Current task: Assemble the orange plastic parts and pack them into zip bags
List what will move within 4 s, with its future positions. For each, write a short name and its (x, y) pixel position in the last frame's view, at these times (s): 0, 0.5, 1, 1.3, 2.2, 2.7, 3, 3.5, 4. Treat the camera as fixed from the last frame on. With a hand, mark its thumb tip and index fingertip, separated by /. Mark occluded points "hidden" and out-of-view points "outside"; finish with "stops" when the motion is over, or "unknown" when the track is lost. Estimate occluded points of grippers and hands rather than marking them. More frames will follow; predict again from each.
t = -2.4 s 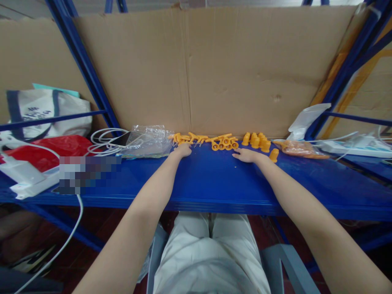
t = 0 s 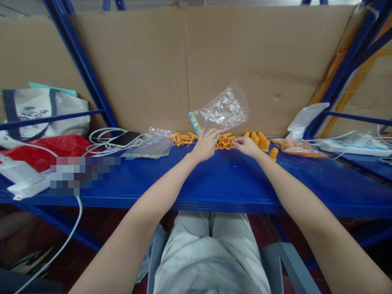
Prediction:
clear zip bag with colorful header: (220, 112) (232, 131) (227, 134) (220, 138) (197, 150) (195, 154) (194, 156) (195, 155) (191, 159)
left hand: (212, 143)/(223, 135) (218, 149)/(229, 145) (213, 146)/(219, 147) (203, 142)/(208, 144) (215, 150)/(222, 151) (214, 151)/(222, 154) (216, 152)/(223, 153) (215, 145)/(220, 145) (207, 150)/(211, 151)
right hand: (230, 142)/(228, 144) (235, 137)/(232, 140) (239, 138)/(238, 138) (240, 138)/(240, 137) (222, 158)/(224, 158) (225, 160)/(225, 161) (223, 163)/(225, 164) (220, 154)/(223, 152) (227, 147)/(227, 148)

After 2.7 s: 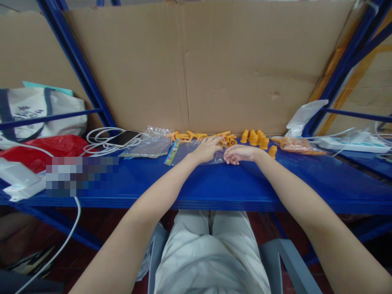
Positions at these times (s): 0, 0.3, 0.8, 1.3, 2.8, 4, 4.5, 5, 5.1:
clear zip bag with colorful header: (194, 153) (192, 154) (194, 154) (189, 158) (189, 156) (202, 153) (205, 154) (213, 148) (213, 148)
orange plastic part with handle: hidden hidden hidden (227, 142) (229, 142) (210, 155) (208, 152) (205, 152) (205, 152)
left hand: (213, 150)/(221, 152) (215, 151)/(222, 151) (214, 143)/(219, 144) (206, 148)/(210, 149) (207, 146)/(212, 148) (206, 139)/(214, 131) (187, 146)/(185, 146) unknown
right hand: (224, 158)/(224, 159) (222, 161)/(224, 162) (219, 153)/(222, 151) (226, 146)/(226, 146) (234, 135)/(236, 131) (217, 160)/(214, 158) (215, 159)/(213, 155) (215, 159)/(212, 151) (215, 159)/(211, 151)

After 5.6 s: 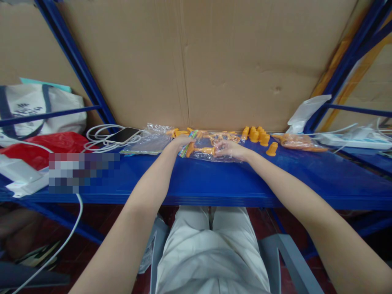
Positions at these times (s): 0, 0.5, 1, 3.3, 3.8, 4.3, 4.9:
clear zip bag with colorful header: (209, 146) (200, 146) (194, 145) hidden hidden (212, 150) (214, 150)
orange plastic part with handle: (201, 150) (189, 149) (184, 148) hidden hidden (204, 156) (207, 156)
orange plastic part with handle: hidden (228, 138) (229, 138) (217, 145) (213, 142) (213, 146) (209, 141)
left hand: (195, 141)/(196, 142) (182, 141)/(179, 137) (181, 138)/(171, 134) unknown
right hand: (213, 154)/(216, 149) (229, 139)/(225, 137) (230, 144)/(229, 138) (220, 144)/(223, 145) (218, 147)/(219, 148) (215, 150)/(213, 146) (212, 144)/(213, 139)

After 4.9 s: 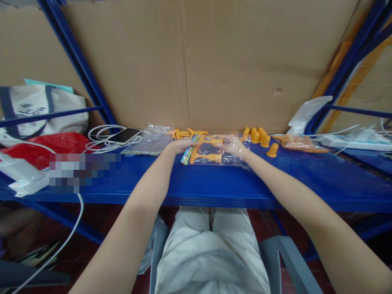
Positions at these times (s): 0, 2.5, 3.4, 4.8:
clear zip bag with colorful header: (214, 151) (201, 146) hidden (208, 152)
orange plastic part with handle: (207, 157) (191, 149) hidden (201, 155)
orange plastic part with handle: (209, 142) (192, 141) hidden (208, 147)
orange plastic part with handle: hidden (223, 142) (231, 140) (227, 155)
left hand: (202, 143)/(203, 146) (184, 141)/(185, 139) unknown
right hand: (212, 145)/(213, 140) (227, 144)/(229, 141) (227, 140)/(227, 135) (226, 149)/(230, 153)

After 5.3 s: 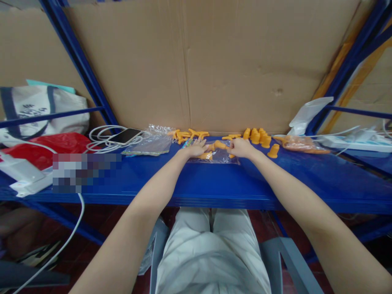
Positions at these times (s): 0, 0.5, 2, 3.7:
orange plastic part with handle: (209, 148) (210, 148) (210, 147) (205, 140)
orange plastic part with handle: (223, 148) (224, 142) (224, 139) (207, 147)
left hand: (209, 145)/(205, 140) (209, 142)/(207, 138) (211, 140)/(213, 136) unknown
right hand: (228, 149)/(231, 153) (230, 145)/(233, 150) (226, 141)/(236, 135) (225, 143)/(229, 140)

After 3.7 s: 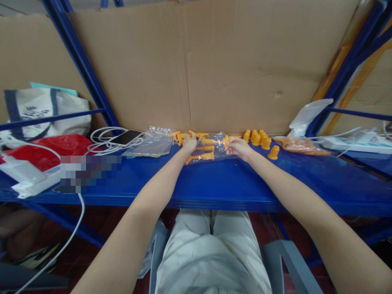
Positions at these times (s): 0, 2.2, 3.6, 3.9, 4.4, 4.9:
clear zip bag with colorful header: (209, 148) (213, 153) (210, 156) stops
orange plastic part with handle: (205, 142) (209, 150) stops
orange plastic part with handle: (207, 149) (217, 148) stops
right hand: (225, 145)/(230, 142) (223, 155)/(221, 146) (219, 164)/(212, 161) (221, 165)/(211, 161) (222, 158)/(221, 153) (222, 158)/(216, 152)

